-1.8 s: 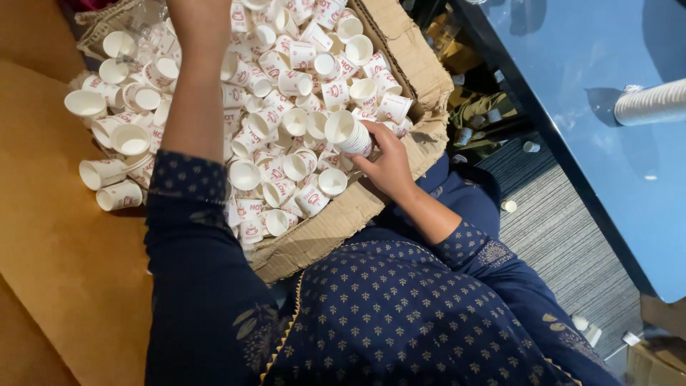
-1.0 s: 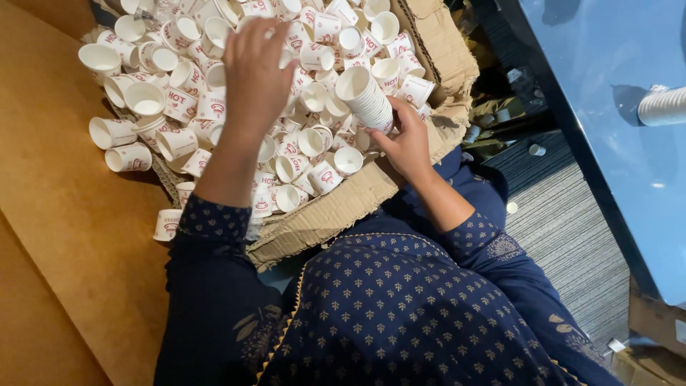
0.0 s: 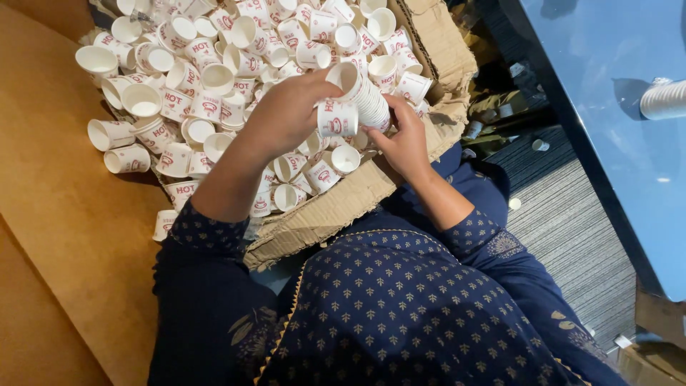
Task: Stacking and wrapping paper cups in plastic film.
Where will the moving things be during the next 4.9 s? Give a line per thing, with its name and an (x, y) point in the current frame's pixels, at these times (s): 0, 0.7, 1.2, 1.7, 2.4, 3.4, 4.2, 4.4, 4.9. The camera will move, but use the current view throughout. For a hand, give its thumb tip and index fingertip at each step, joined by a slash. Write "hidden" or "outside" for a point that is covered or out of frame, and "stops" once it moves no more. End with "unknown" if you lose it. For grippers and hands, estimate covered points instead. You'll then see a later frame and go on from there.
tall stack of white paper cups: (364, 99) (357, 98) (355, 94) (355, 104) (363, 95) (368, 86) (368, 83) (362, 88) (361, 95)
white paper cup with red print: hidden hidden hidden hidden hidden hidden (300, 75) (295, 31) (331, 65)
left hand: (333, 105)/(341, 89) (312, 78)/(279, 19) (233, 80)/(207, 40) (343, 116)/(338, 59) (317, 27)/(311, 1) (307, 62)/(309, 44) (297, 55)/(272, 63) (317, 49)/(294, 48) (348, 86)/(332, 41)

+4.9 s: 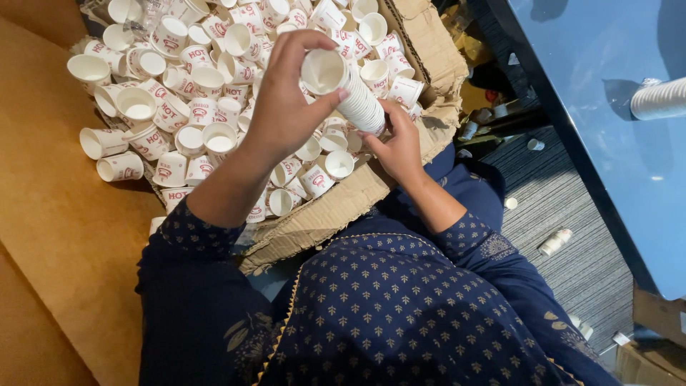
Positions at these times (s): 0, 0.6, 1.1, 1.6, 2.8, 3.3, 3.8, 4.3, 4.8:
tall stack of white paper cups: (356, 101) (348, 90) (349, 90) (366, 75) (646, 328) (666, 313) outside outside (673, 158)
clear printed plastic sleeve: hidden hidden hidden hidden hidden hidden hidden (562, 118) (493, 110)
left hand: (342, 93)/(325, 49) (313, 134)/(324, 121) unknown
right hand: (360, 134)/(372, 103) (360, 131)/(373, 98) (359, 132)/(372, 98) (368, 129)/(385, 91) (581, 313)/(636, 301) (600, 303)/(665, 295) (657, 322)/outside (581, 214)/(647, 170) (554, 188)/(604, 149)

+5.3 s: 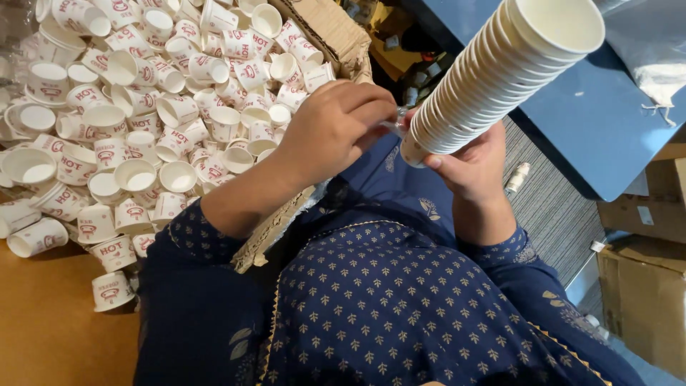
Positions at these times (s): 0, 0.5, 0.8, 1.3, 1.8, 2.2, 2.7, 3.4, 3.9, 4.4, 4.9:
tall stack of white paper cups: (495, 75) (493, 64) (533, 60) (503, 78) (500, 91) (493, 83) (471, 84) (457, 106) (438, 109) (441, 111) (427, 104)
clear printed plastic sleeve: (394, 124) (345, 153) (370, 123) (368, 123) (370, 147) (377, 152) (380, 151) (393, 141) (392, 136) (385, 150) (385, 158)
left hand: (380, 135)/(393, 109) (363, 134)/(373, 113) (372, 146)/(377, 85) (384, 131)/(386, 74) (399, 142)/(404, 96) (408, 144)/(410, 93) (414, 142)/(411, 86) (424, 147)/(423, 93) (422, 140)/(421, 87) (426, 149)/(424, 87) (430, 163)/(414, 69)
right hand: (429, 159)/(432, 103) (409, 147)/(418, 88) (432, 112)/(475, 48) (413, 133)/(450, 67) (416, 149)/(457, 61) (441, 134)/(476, 50) (423, 141)/(448, 64) (447, 146)/(513, 74) (406, 158)/(498, 81) (425, 159)/(504, 82) (429, 148)/(488, 87)

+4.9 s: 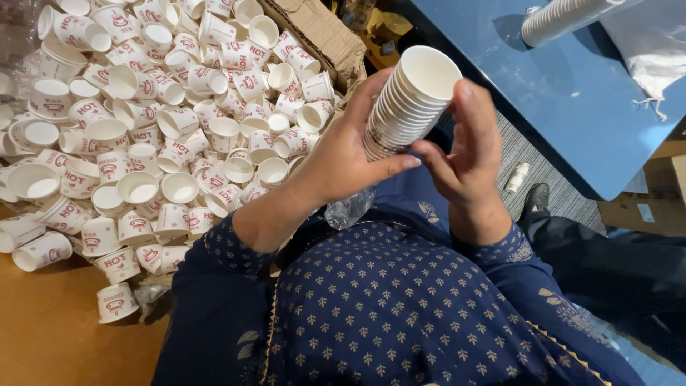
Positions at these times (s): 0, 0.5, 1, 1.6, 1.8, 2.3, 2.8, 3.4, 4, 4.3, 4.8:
tall stack of white paper cups: (407, 105) (375, 114) (362, 130) (401, 101) (430, 115) (454, 152) (430, 168) (403, 152) (391, 158) (366, 140) (389, 144)
clear printed plastic sleeve: (370, 161) (363, 147) (368, 127) (404, 88) (432, 107) (463, 148) (430, 168) (403, 157) (391, 160) (366, 140) (389, 144)
left hand: (415, 164)/(392, 70) (398, 145)/(370, 73) (389, 130)/(370, 77) (399, 167)/(376, 119) (435, 188)/(432, 163) (440, 198)/(446, 187) (423, 201)/(426, 198) (401, 58)/(404, 46) (391, 67)/(391, 62) (353, 44)/(362, 61) (381, 71)/(386, 79)
right hand: (413, 148)/(465, 85) (401, 140)/(408, 100) (380, 155)/(386, 141) (438, 113)/(446, 110) (463, 121)/(470, 114) (497, 155)/(511, 145) (455, 211)/(471, 189) (442, 76)/(433, 63) (437, 77)/(417, 79) (381, 128)/(396, 89) (393, 133)/(407, 92)

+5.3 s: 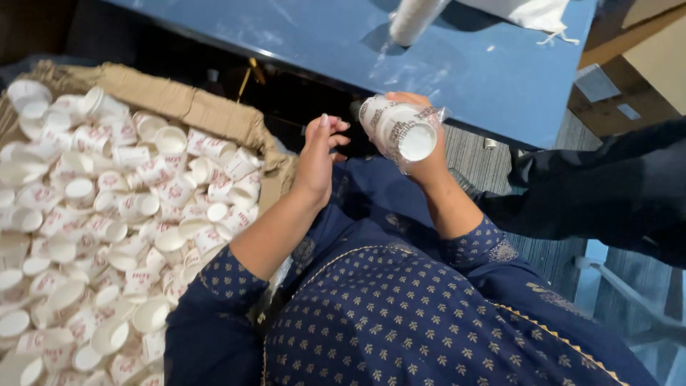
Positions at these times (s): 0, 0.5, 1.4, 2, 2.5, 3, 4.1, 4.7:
tall stack of white paper cups: (398, 129) (426, 86) (441, 66) (443, 5) stops
clear printed plastic sleeve: (400, 131) (426, 86) (441, 66) (443, 5) stops
short stack of white paper cups: hidden hidden hidden hidden hidden (228, 194) (221, 208) (221, 207)
white paper cup with red print: hidden hidden hidden hidden hidden (165, 171) (219, 212) hidden
left hand: (322, 121)/(337, 122) (359, 39)/(354, 21) (380, 31)/(398, 15) (156, 217)/(132, 208) (200, 201)/(173, 187) (183, 170)/(139, 161) (226, 218)/(186, 184) (179, 220)/(161, 198)
right hand: (369, 142)/(387, 102) (428, 101)/(474, 67) (441, 102)/(489, 58) (258, 160)/(247, 129) (228, 183)/(214, 157) (223, 190)/(209, 172) (216, 185)/(210, 190) (221, 178)/(215, 192)

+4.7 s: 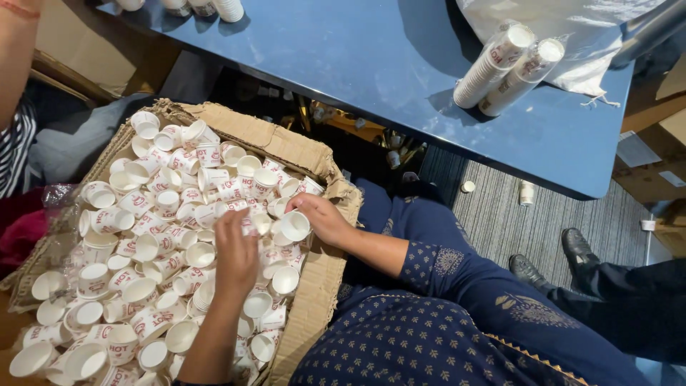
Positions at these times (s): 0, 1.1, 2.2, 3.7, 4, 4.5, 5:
short stack of white paper cups: (292, 227) (291, 240) (286, 230) (281, 250) (279, 249) (276, 241) (284, 235)
white paper cup with red print: hidden hidden hidden hidden hidden (226, 235) (258, 244)
left hand: (254, 232)/(245, 210) (291, 248)/(266, 248) (260, 247)/(228, 222) (204, 266)/(169, 262) (224, 215)/(200, 203) (247, 237)/(217, 218) (284, 265)/(255, 226)
right hand: (298, 202)/(288, 213) (291, 217)/(280, 227) (292, 205)/(282, 218) (275, 243)/(271, 239) (274, 243)/(270, 239) (281, 227)/(272, 227) (283, 219)/(274, 210)

